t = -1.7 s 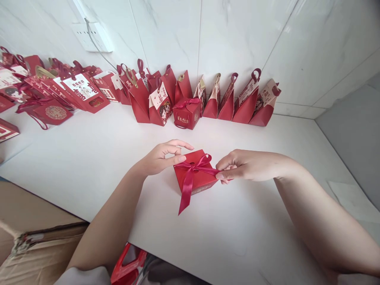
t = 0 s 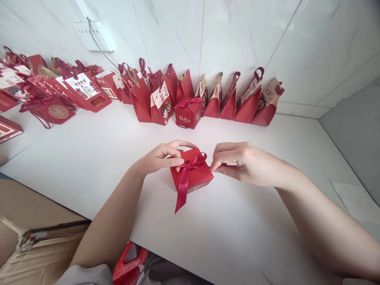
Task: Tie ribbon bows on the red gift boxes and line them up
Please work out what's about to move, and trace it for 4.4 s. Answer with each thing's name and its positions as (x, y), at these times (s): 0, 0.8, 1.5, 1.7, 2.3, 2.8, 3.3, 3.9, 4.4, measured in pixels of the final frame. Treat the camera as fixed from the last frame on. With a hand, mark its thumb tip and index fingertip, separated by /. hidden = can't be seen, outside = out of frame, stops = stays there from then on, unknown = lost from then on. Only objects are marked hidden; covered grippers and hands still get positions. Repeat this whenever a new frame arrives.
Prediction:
left hand: (186, 162)/(178, 172) (192, 167)/(183, 175) (192, 166)/(184, 173) (193, 167)/(186, 174) (194, 181)/(184, 174) (195, 182)/(182, 174) stops
right hand: (220, 168)/(217, 176) (215, 181)/(220, 176) (209, 167)/(214, 180) (210, 170)/(216, 180) (218, 172)/(220, 171) (218, 181)/(231, 188) (231, 188)/(242, 192) (207, 170)/(213, 169) (206, 173)/(214, 179)

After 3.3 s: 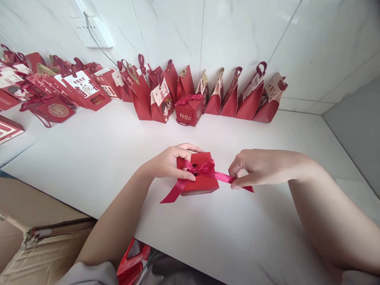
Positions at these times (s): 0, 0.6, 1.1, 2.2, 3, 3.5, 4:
red gift box with ribbon bow: (197, 173) (198, 174) (197, 173) (195, 165) (193, 167) (193, 170) (193, 171)
left hand: (197, 181)/(182, 171) (198, 182)/(184, 171) (198, 182)/(183, 172) (186, 153)/(183, 166) (192, 159)/(182, 167) (195, 161)/(184, 168) (195, 175)/(182, 169)
right hand: (233, 185)/(244, 189) (209, 167)/(214, 166) (208, 170)/(216, 176) (206, 159)/(216, 169) (201, 165)/(202, 165) (208, 170)/(209, 177) (214, 169)/(211, 165)

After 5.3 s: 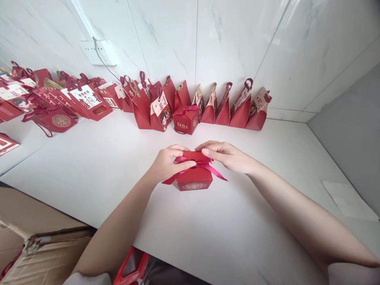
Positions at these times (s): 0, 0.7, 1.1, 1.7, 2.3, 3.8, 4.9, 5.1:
red gift box with ribbon bow: (194, 171) (193, 175) (197, 174) (197, 175) (193, 178) (194, 180) (189, 147) (190, 147)
left hand: (195, 163)/(192, 164) (197, 165)/(190, 167) (187, 154)/(187, 161) (198, 168)/(195, 169) (184, 159)/(180, 166) (181, 185)/(190, 149) (183, 160)/(192, 146) (184, 159)/(191, 145)
right hand: (203, 152)/(205, 164) (203, 153)/(203, 165) (206, 148)/(205, 163) (202, 155)/(204, 163) (212, 179)/(215, 184) (207, 162)/(208, 168) (208, 152)/(211, 157) (203, 163)/(206, 171)

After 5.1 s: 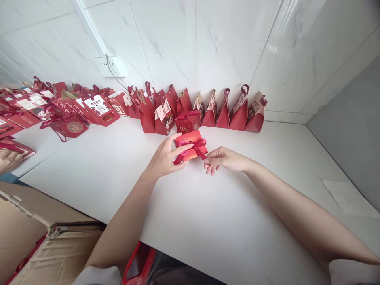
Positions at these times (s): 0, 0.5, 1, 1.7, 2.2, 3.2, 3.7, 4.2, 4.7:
red gift box with ribbon bow: (191, 147) (191, 148) (198, 149) (199, 152) (192, 158) stops
left hand: (185, 159)/(192, 145) (185, 160)/(193, 143) (190, 165)/(178, 130) (189, 165)/(185, 134) (173, 147)/(180, 147) (179, 154)/(183, 158) (185, 153)/(186, 146) (185, 150)/(188, 149) (183, 152)/(187, 152)
right hand: (203, 162)/(206, 169) (195, 174)/(197, 178) (201, 166)/(205, 136) (204, 162)/(214, 133) (197, 173)/(201, 141) (198, 171)/(201, 141) (198, 172)/(202, 139) (199, 171)/(201, 140) (203, 172)/(200, 142)

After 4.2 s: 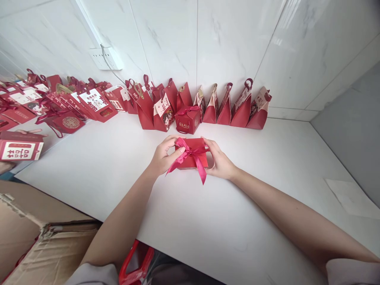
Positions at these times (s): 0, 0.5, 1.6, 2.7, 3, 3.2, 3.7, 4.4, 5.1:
red gift box with ribbon bow: (191, 154) (191, 155) (192, 157) (191, 157) (193, 160) (192, 161) (192, 160) (197, 167) (200, 172)
left hand: (184, 148)/(188, 147) (182, 149)/(187, 150) (182, 147)/(186, 147) (182, 147)/(187, 141) (184, 148)/(188, 150) (179, 147)/(176, 156) (182, 151)/(180, 150) (197, 159)/(195, 161) (200, 165)/(198, 165)
right hand: (199, 170)/(202, 137) (203, 170)/(201, 140) (200, 165)/(201, 160) (206, 157)/(210, 162) (214, 160)/(212, 163) (219, 165)/(219, 169) (202, 152)/(201, 153) (203, 152)/(210, 160) (206, 148)/(202, 147)

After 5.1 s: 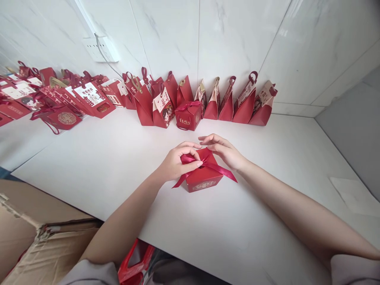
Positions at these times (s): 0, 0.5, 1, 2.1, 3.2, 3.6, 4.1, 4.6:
red gift box with ribbon bow: (201, 170) (200, 169) (200, 145) (195, 144) (194, 142) (194, 135) (192, 135) (189, 135)
left hand: (201, 164)/(199, 163) (174, 139)/(173, 140) (180, 143)/(189, 135) (186, 146)/(185, 135) (182, 140)/(187, 143) (179, 137)/(181, 132) (175, 136)/(188, 135) (178, 140)/(192, 138)
right hand: (207, 146)/(203, 144) (229, 189)/(200, 151) (207, 162)/(211, 129) (206, 153)/(200, 135) (207, 155)/(202, 132) (206, 150)/(213, 127) (205, 153)/(208, 132) (204, 159)/(209, 134)

